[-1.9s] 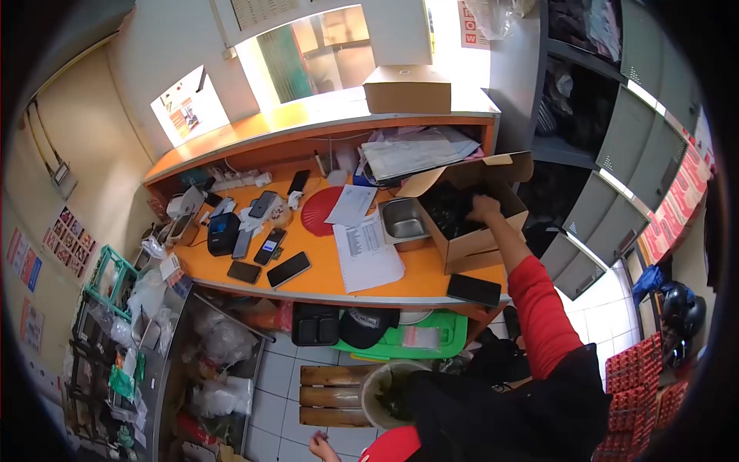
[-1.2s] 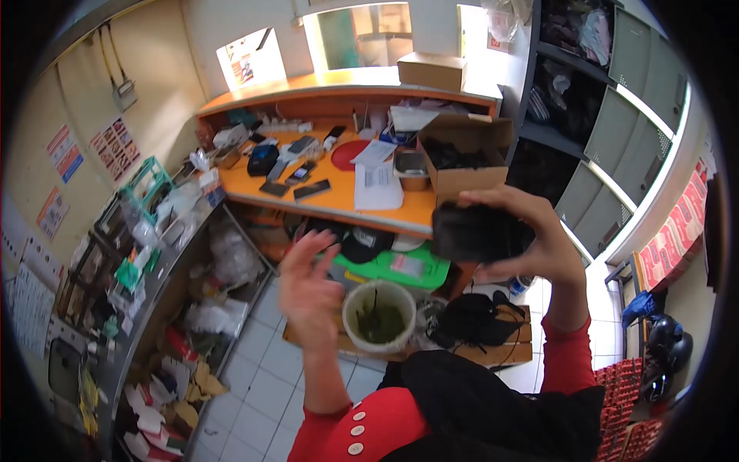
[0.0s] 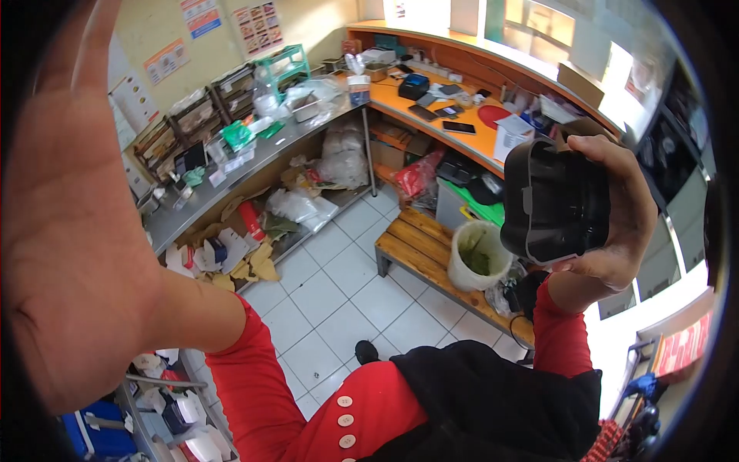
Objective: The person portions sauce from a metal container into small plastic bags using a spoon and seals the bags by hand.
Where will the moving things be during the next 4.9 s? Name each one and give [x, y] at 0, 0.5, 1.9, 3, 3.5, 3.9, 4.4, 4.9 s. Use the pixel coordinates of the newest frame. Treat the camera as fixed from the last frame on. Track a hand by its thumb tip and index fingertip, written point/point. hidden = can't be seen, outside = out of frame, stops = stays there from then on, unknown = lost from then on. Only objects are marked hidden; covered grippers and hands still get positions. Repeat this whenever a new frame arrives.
black plastic case: [555, 201] [341, 236] [333, 98] stops
small clear zip bag: hidden hidden [245, 146] [274, 96] [268, 98] [270, 92] [283, 93] [275, 112]
right hand: [551, 273]/[580, 147] [344, 241]/[351, 238] [328, 99]/[339, 100] [277, 94]/[277, 94] [274, 98]/[275, 97] [275, 90]/[279, 89] [289, 87]/[291, 90] [298, 91]/[299, 88]

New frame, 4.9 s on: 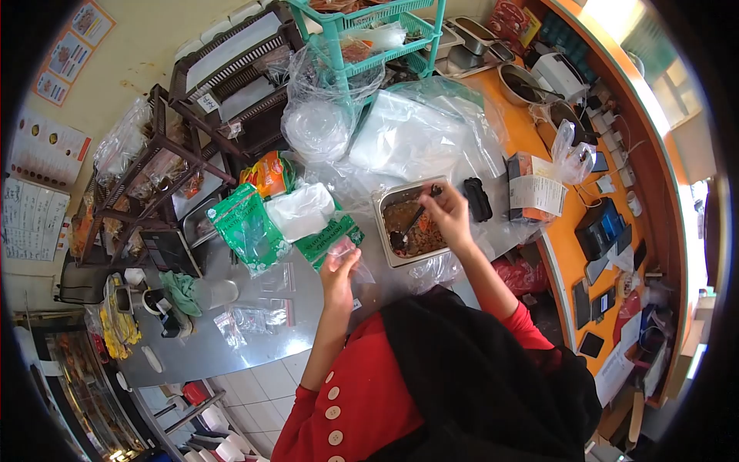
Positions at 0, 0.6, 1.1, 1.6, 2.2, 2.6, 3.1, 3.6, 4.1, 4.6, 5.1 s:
black long-handled sauce spoon: [415, 218] [417, 216] [425, 222] [425, 238] [441, 221] [463, 191] [467, 233] [474, 232] [442, 218] [434, 219] [426, 220]
small clear zip bag: [349, 259] [358, 257] [363, 261] [376, 266] [375, 250] [402, 240] [417, 233] [423, 230] [411, 238] [406, 275] [289, 329]
left hand: [356, 252]/[346, 240] [367, 252]/[358, 244] [374, 260]/[365, 250] [384, 260]/[379, 250] [382, 252]/[371, 240] [409, 239]/[399, 231] [430, 234]/[417, 221] [437, 231]/[422, 214] [425, 237]/[406, 227] [408, 268]/[389, 253] [296, 319]/[291, 311]
right hand: [424, 201]/[427, 186] [421, 211]/[421, 210] [428, 219]/[427, 219] [427, 232]/[426, 235] [471, 196]/[464, 194] [499, 165]/[490, 159] [478, 232]/[474, 231] [505, 242]/[504, 234] [456, 214]/[469, 193] [418, 263]/[414, 259] [302, 299]/[306, 293]

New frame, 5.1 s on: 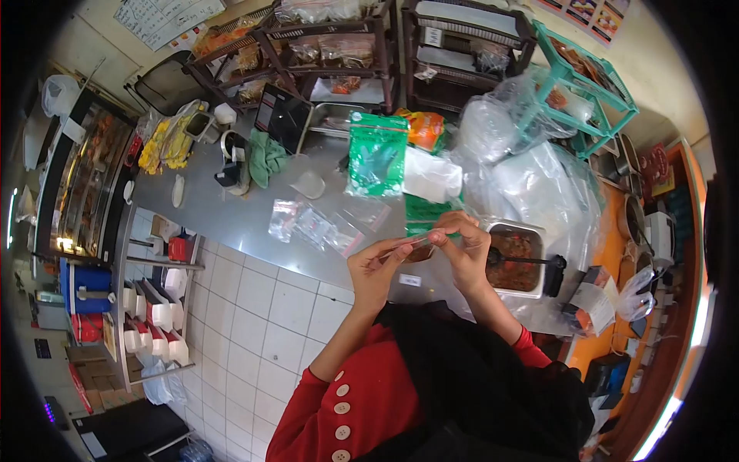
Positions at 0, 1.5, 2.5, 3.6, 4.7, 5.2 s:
small clear zip bag: [417, 247] [340, 93] [324, 91] [323, 87] [323, 87] hidden
small clear zip bag: hidden hidden hidden [276, 209] [472, 248] [520, 256]
left hand: [405, 248]/[405, 238] [261, 192]/[258, 184] [269, 192]/[267, 189] [291, 208]/[288, 201] [463, 265]/[461, 261] [513, 262]/[505, 261]
right hand: [427, 235]/[433, 233] [350, 78]/[360, 77] [326, 96]/[337, 93] [374, 216]/[375, 211] [469, 269]/[472, 265] [525, 276]/[535, 277]

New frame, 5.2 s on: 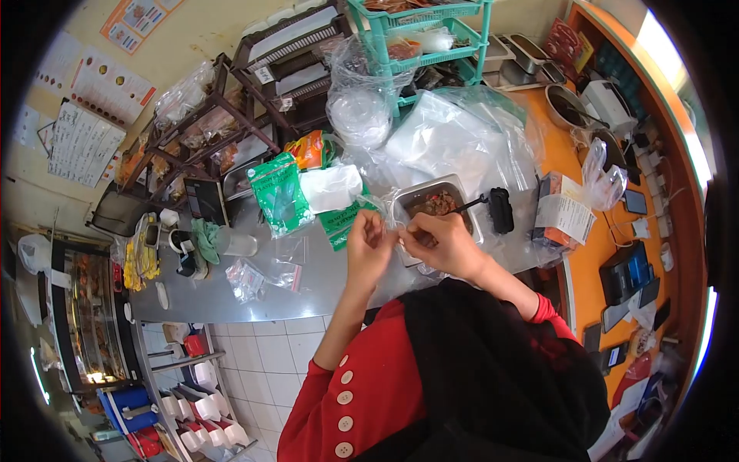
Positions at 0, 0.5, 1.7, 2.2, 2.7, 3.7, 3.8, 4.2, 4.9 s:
black long-handled sauce spoon: [464, 207] hidden [436, 206] [439, 213] [433, 207] [429, 225] [425, 227] [450, 212] [474, 203]
small clear zip bag: [394, 222] [433, 201] [380, 240] [379, 240] [379, 241] [382, 243] [382, 242] [372, 229] [415, 222]
left hand: [394, 230]/[381, 233] [435, 214]/[437, 181] [380, 237]/[383, 224] [382, 238]/[385, 226] [381, 239]/[385, 227] [386, 242]/[387, 227] [387, 242]/[388, 227] [386, 228]/[375, 211] [428, 221]/[415, 207]
right hand: [408, 237]/[421, 232] [465, 189]/[467, 199] [449, 179]/[472, 172] [426, 216]/[429, 210] [428, 205]/[428, 210] [423, 220]/[424, 227] [423, 220]/[423, 228] [466, 189]/[461, 193] [497, 200]/[504, 194]

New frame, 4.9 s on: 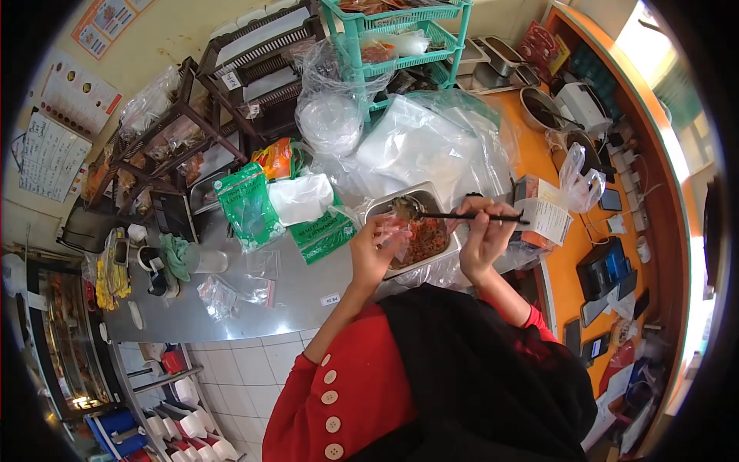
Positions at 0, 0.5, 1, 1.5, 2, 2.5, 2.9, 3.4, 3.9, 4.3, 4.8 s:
black long-handled sauce spoon: [455, 216] [458, 236] [469, 210] [461, 221] [468, 218] [435, 226] [430, 226] [424, 227] stops
small clear zip bag: [393, 234] [404, 231] [399, 230] [404, 228] [401, 228] [385, 233] [386, 245] [415, 227] [419, 222] [308, 257] [178, 277]
left hand: [406, 234]/[392, 219] [416, 234]/[400, 216] [405, 230]/[391, 216] [413, 232]/[396, 216] [412, 232]/[393, 217] [397, 236]/[378, 222] [403, 242]/[380, 219] [382, 252]/[333, 226] [374, 250]/[330, 227] [326, 248]/[315, 223] [193, 268]/[191, 259]
right hand: [481, 213]/[488, 206] [471, 247]/[486, 252] [492, 191]/[498, 187] [482, 216]/[484, 211] [497, 221]/[499, 211] [456, 210]/[473, 202] [408, 243]/[405, 237] [438, 202]/[433, 201] [436, 194]/[435, 194] [339, 242]/[332, 238] [197, 251]/[199, 248]

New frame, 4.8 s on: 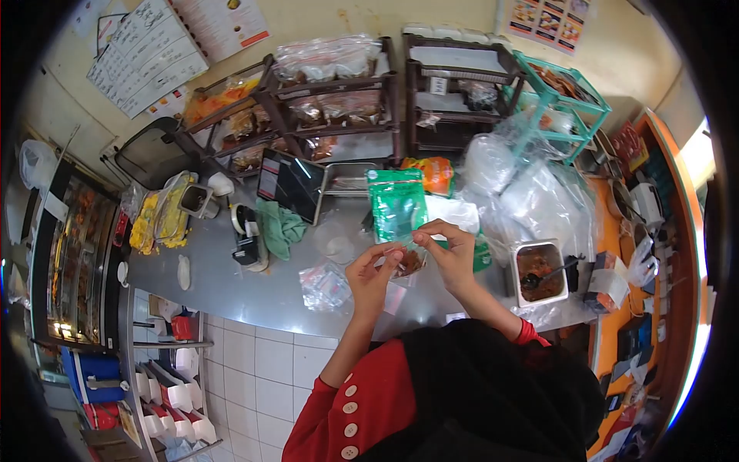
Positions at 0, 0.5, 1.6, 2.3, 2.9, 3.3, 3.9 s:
small clear zip bag: [408, 260] [318, 236] [315, 199] [324, 166] [320, 152] [327, 155] [322, 148]
left hand: [397, 254]/[396, 244] [312, 228]/[313, 225] [309, 194]/[311, 194] [280, 188]/[275, 180] [293, 262]/[277, 257] [292, 259]/[274, 255] [304, 261]/[290, 249]
right hand: [415, 239]/[415, 235] [325, 226]/[327, 223] [323, 184]/[325, 185] [326, 159]/[326, 160] [315, 146]/[319, 144] [326, 147]/[332, 141] [342, 166]/[353, 164]

